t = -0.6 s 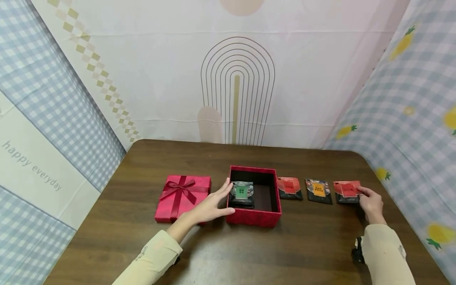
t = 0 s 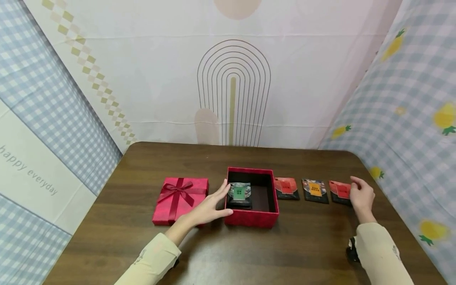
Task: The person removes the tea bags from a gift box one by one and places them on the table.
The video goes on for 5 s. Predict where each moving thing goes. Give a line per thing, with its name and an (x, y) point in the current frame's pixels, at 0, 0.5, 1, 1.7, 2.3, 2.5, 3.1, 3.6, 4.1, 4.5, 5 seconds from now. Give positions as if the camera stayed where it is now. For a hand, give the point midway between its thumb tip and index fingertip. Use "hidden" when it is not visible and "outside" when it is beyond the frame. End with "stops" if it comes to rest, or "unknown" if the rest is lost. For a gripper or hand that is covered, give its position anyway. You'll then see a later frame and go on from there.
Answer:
green tea bag: (239, 194) (239, 194) (239, 194) (238, 193) (238, 191) (237, 189) (237, 187) (241, 184) (260, 176) (278, 186) (296, 200)
right hand: (355, 179) (306, 163) (261, 177) (249, 191) (244, 191) (241, 193) (242, 190) (251, 184) (270, 179) (290, 188) (309, 202)

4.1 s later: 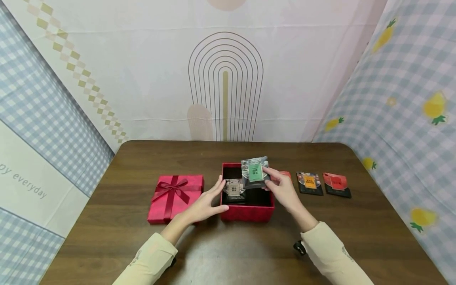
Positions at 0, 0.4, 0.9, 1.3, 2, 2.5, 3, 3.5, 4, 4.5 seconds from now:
green tea bag: (255, 173) (273, 181) (291, 195) (290, 213) (286, 211) stops
right hand: (265, 174) (285, 183) (304, 196) (300, 212) (295, 214) (298, 208) (289, 181) (263, 174) (248, 177) (244, 180)

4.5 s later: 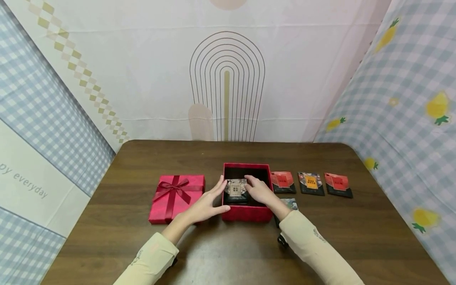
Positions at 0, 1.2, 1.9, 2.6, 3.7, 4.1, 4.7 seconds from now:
beige tea bag: (236, 190) (235, 185) (234, 183) (240, 178) (278, 180) (292, 186) (308, 198)
right hand: (245, 180) (240, 183) (239, 184) (248, 179) (291, 181) (305, 186) (321, 198)

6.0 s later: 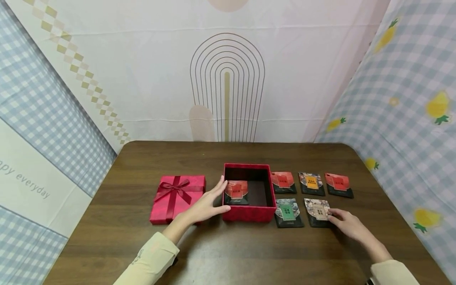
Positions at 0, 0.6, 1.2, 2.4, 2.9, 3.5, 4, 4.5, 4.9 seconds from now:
red tea bag: (237, 192) (237, 192) (237, 192) (236, 192) (236, 192) (235, 187) (235, 185) (236, 182) (243, 177)
right hand: (329, 213) (292, 184) (252, 178) (242, 191) (242, 187) (238, 187) (238, 187) (243, 183) (250, 177)

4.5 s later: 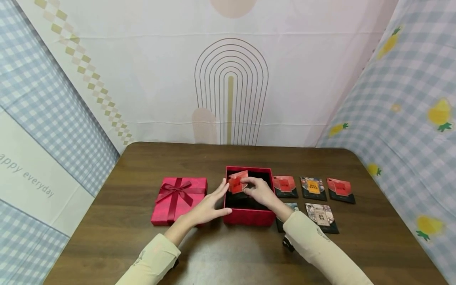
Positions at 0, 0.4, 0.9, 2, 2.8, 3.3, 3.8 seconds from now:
red tea bag: (238, 184) (244, 179) (253, 180) (284, 181) (312, 187) (344, 206) hidden
right hand: (244, 186) (251, 180) (260, 180) (293, 181) (323, 188) (351, 207) unknown

